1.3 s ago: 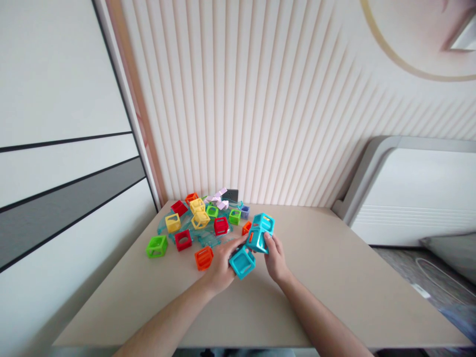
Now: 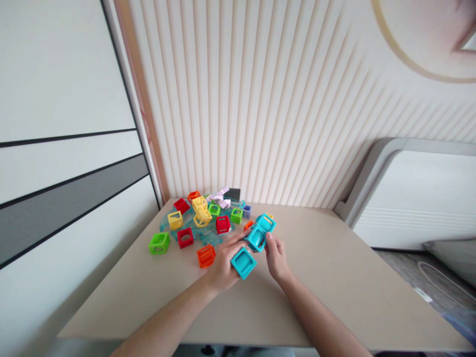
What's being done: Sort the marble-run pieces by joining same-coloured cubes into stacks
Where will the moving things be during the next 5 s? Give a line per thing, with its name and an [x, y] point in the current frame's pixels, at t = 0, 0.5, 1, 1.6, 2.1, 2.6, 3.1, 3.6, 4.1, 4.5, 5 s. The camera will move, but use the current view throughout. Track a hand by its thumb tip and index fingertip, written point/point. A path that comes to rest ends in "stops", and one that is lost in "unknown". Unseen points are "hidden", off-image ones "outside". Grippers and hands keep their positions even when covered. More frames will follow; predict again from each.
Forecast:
teal cube: [266, 225] [286, 215] [258, 202] [250, 204] stops
teal cube: [257, 238] [255, 246] [257, 244] [254, 239] [239, 217] [241, 195] [236, 199] stops
teal cube: [243, 263] [241, 267] [245, 268] [244, 261] [236, 253] [248, 267] [247, 261] [236, 245] [272, 204] [267, 204] [261, 208]
left hand: [250, 259]/[257, 246] [252, 264]/[255, 245] [253, 260]/[258, 245] [249, 253]/[254, 237] [235, 242]/[238, 225] [243, 260]/[258, 249] [240, 258]/[252, 239] [238, 249]/[231, 226] [245, 250]/[250, 241] [251, 261]/[259, 260] [252, 263]/[261, 261]
right hand: [267, 233]/[262, 249] [288, 222]/[275, 220] [258, 206]/[259, 206] [247, 200]/[246, 199] [235, 224]/[226, 211] [241, 199]/[240, 186] [241, 197]/[239, 190] [235, 259]/[228, 234] [269, 208]/[268, 197] [269, 210]/[262, 208] [262, 208]/[255, 205]

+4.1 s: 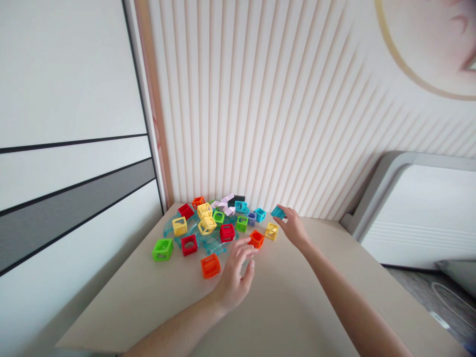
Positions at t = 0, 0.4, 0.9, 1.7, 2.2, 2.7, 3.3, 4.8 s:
teal cube: [278, 214] [272, 214] [267, 217] stops
left hand: [252, 262]/[258, 253] [258, 275]/[267, 274] [259, 276]/[269, 276] [258, 280]/[266, 268] [242, 300]/[251, 295] [224, 290]/[231, 287] [256, 256]/[265, 248] [255, 271]/[266, 262]
right hand: [275, 218]/[275, 207] [274, 220]/[267, 218] [267, 217]/[260, 213] [252, 247]/[247, 242] [248, 267]/[242, 264] [249, 261]/[245, 264] [247, 257]/[242, 254] [247, 270]/[241, 265]

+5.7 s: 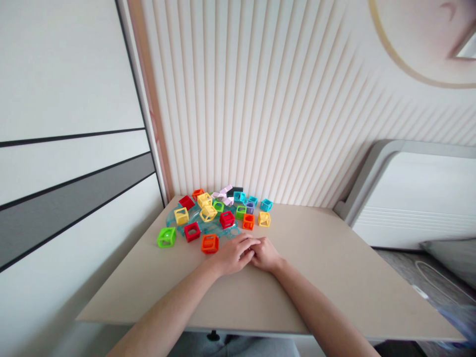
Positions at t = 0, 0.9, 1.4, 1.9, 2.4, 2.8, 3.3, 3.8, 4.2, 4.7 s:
orange cube: [210, 244] [210, 244] [213, 246] [216, 248] [219, 249] [225, 248] [239, 234] [238, 229] stops
left hand: [252, 252]/[262, 244] [218, 222]/[223, 215] [229, 234]/[230, 231] [229, 232]/[227, 239] [222, 220]/[225, 232] [218, 219]/[229, 229] [231, 225]/[233, 219] [237, 230]/[233, 218] [235, 227]/[236, 221] [232, 225]/[233, 222]
right hand: [248, 252]/[246, 254] [242, 245]/[238, 248] [242, 247]/[236, 246] [242, 247]/[236, 247] [241, 249]/[235, 245] [232, 259]/[230, 239] [244, 238]/[242, 225] [254, 227]/[248, 219] [252, 230]/[246, 219] [248, 231]/[247, 222]

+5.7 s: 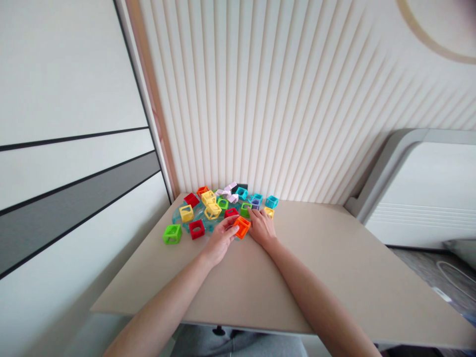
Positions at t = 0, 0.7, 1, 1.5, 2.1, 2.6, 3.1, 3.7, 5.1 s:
orange cube: [242, 227] [239, 227] [241, 228] [240, 231] [239, 229] [236, 230] [235, 230] [236, 230] [229, 229]
orange cube: hidden [255, 220] [260, 218] [255, 225] [252, 227] [250, 227] [251, 228] [252, 228] [241, 219]
left hand: [240, 227]/[239, 218] [237, 224]/[237, 216] [238, 225]/[238, 217] [241, 228]/[238, 216] [245, 234]/[239, 216] [247, 238]/[238, 214] [247, 237]/[236, 214] [247, 240]/[236, 210] [234, 226]/[233, 215]
right hand: [250, 220]/[246, 207] [256, 214]/[254, 210] [262, 211]/[259, 206] [259, 213]/[254, 215] [255, 216]/[251, 217] [251, 222]/[248, 216] [244, 230]/[246, 216] [245, 230]/[247, 218] [243, 228]/[246, 211]

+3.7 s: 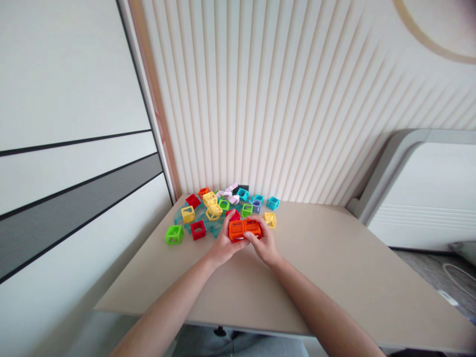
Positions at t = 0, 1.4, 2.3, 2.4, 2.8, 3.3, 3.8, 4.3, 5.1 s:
orange cube: [237, 231] [230, 230] [228, 236] [228, 236] [227, 236] [226, 236] [227, 236] [226, 237] [226, 232]
orange cube: [252, 229] [241, 219] [240, 227] [241, 227] [241, 227] [240, 228] [239, 229] [239, 230] [238, 223]
left hand: [248, 240]/[236, 211] [235, 227]/[234, 216] [236, 235]/[237, 222] [236, 234]/[237, 223] [239, 235]/[237, 223] [239, 236]/[239, 225] [241, 237]/[240, 227] [240, 235]/[239, 227] [235, 223]/[233, 217]
right hand: [246, 231]/[248, 219] [243, 229]/[247, 212] [238, 239]/[240, 218] [239, 239]/[240, 219] [239, 239]/[240, 220] [241, 239]/[239, 224] [241, 240]/[238, 228] [241, 242]/[238, 232] [273, 211]/[267, 214]

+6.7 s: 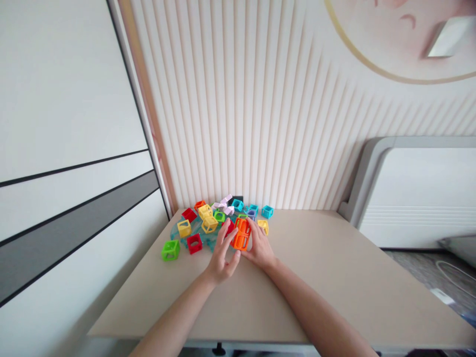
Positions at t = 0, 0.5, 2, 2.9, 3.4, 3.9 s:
orange cube: [239, 241] [237, 246] [238, 246] [240, 240] [257, 223] [251, 228]
orange cube: [243, 227] [239, 232] [239, 231] [244, 226] [263, 214] [255, 216]
orange cube: [200, 205] [200, 205] [205, 202] [219, 192] [231, 226] [239, 244]
left hand: [237, 250]/[237, 229] [200, 197]/[200, 199] [204, 197]/[204, 199] [218, 188]/[217, 190] [231, 222]/[231, 218] [240, 239]/[239, 227]
right hand: [237, 249]/[248, 219] [237, 255]/[243, 222] [237, 255]/[242, 222] [240, 247]/[249, 218] [252, 228]/[270, 210] [247, 237]/[265, 211]

